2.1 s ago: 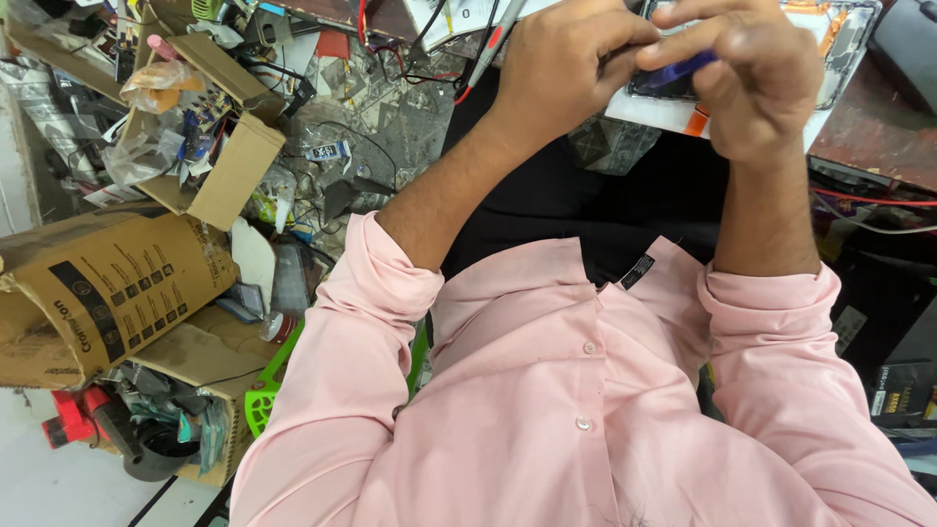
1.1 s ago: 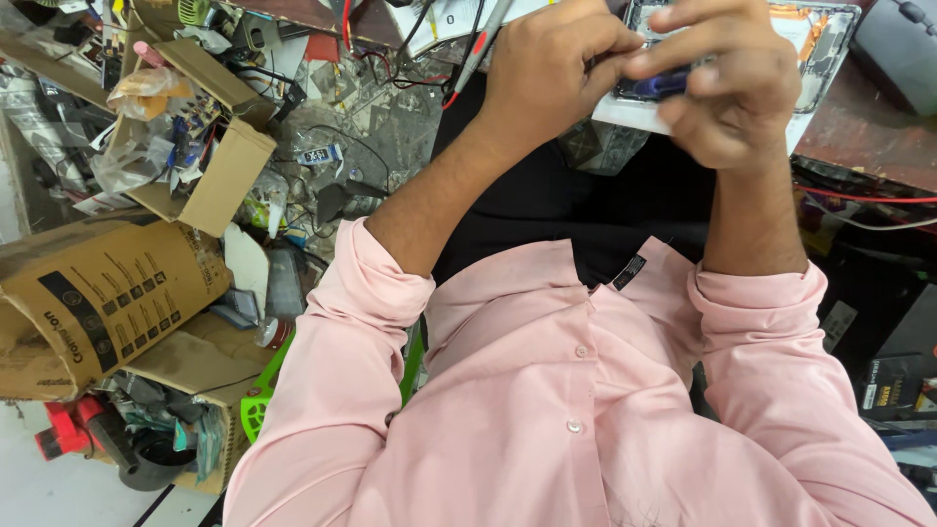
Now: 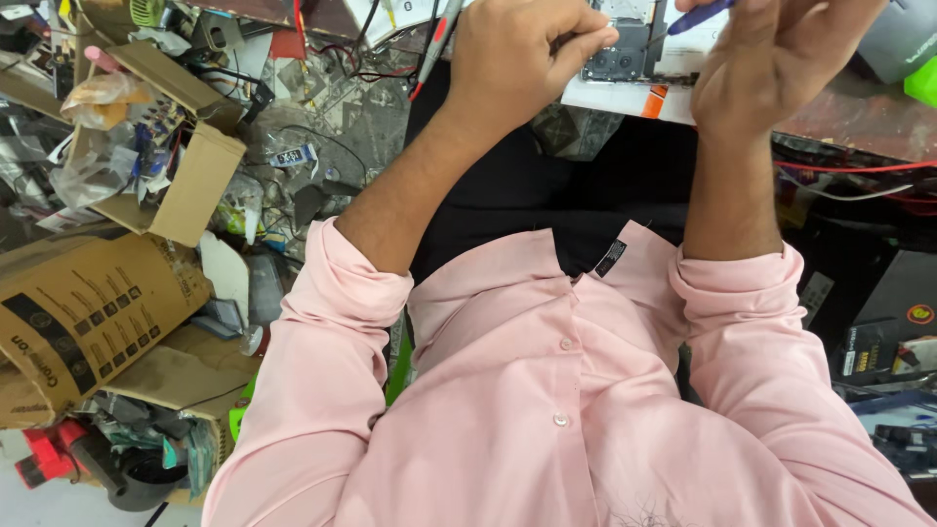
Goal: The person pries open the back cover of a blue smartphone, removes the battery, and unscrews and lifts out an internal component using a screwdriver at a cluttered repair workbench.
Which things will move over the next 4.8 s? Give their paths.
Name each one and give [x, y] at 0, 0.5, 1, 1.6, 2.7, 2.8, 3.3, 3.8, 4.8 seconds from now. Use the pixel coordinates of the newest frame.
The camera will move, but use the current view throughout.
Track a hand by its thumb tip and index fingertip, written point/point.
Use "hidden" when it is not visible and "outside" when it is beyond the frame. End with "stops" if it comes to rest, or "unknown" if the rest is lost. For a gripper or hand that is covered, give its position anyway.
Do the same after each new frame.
blue precision screwdriver: [703, 15] [711, 34] [704, 46] [697, 50] [705, 43] [700, 54] [690, 42] [707, 36] [690, 69]
right hand: outside [690, 42]/outside [689, 73]/[761, 14] [675, 67]/[758, 19] [708, 42]/[794, 2] [685, 75]/[733, 27] [698, 48]/outside [704, 49]/outside [659, 60]/[680, 13]

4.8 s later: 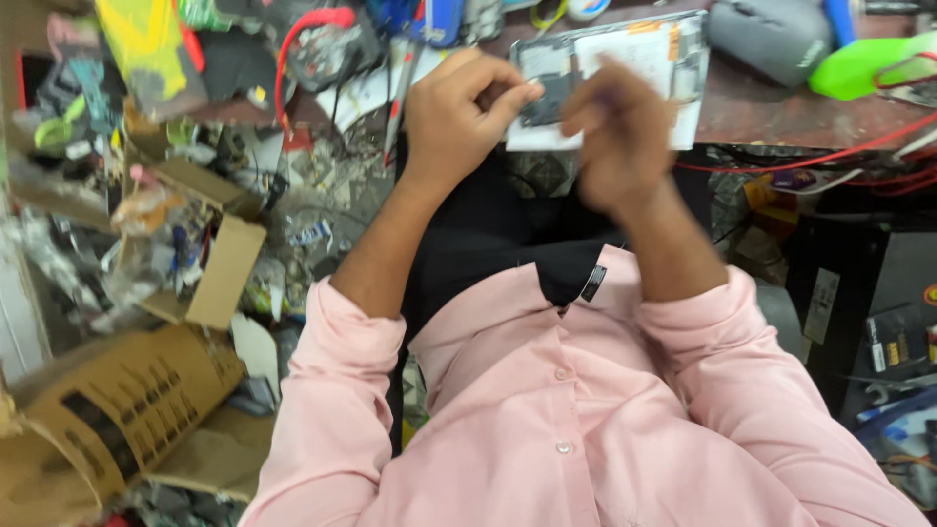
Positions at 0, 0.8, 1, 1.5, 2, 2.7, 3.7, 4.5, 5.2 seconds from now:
black and silver phone motherboard cover plate: [549, 85] [549, 85] [549, 85] [549, 85] [549, 81] [546, 76] [541, 78] [549, 73] [569, 77]
left hand: [536, 87]/[514, 86] [531, 71]/[507, 84] [532, 74]/[510, 84] [553, 138]/[527, 125] [553, 135]/[524, 122] [553, 133]/[524, 112] [532, 169]/[521, 147] [543, 166]/[524, 146] [541, 161]/[523, 143]
right hand: [586, 102]/[591, 62] [738, 104]/[761, 68] [669, 82]/[685, 45] [641, 83]/[654, 0] [596, 85]/[634, 10] [565, 80]/[590, 14] [550, 68]/[561, 69] [561, 59]/[567, 54] [582, 63]/outside

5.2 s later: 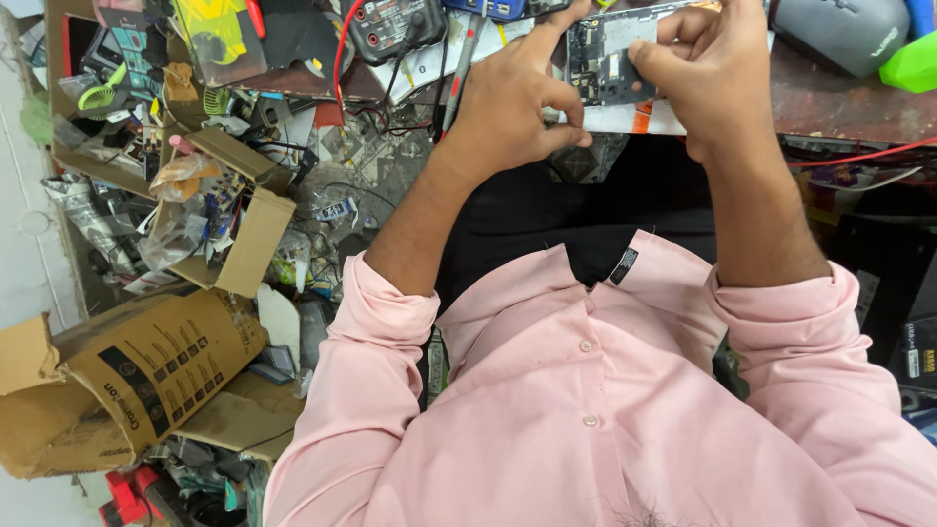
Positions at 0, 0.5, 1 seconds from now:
black and silver phone motherboard cover plate: [627, 59] [698, 15] [665, 57]
left hand: [586, 145]/[570, 126] [597, 126]/[580, 110] [602, 49]/[606, 24]
right hand: [638, 46]/outside [709, 33]/outside [676, 78]/outside

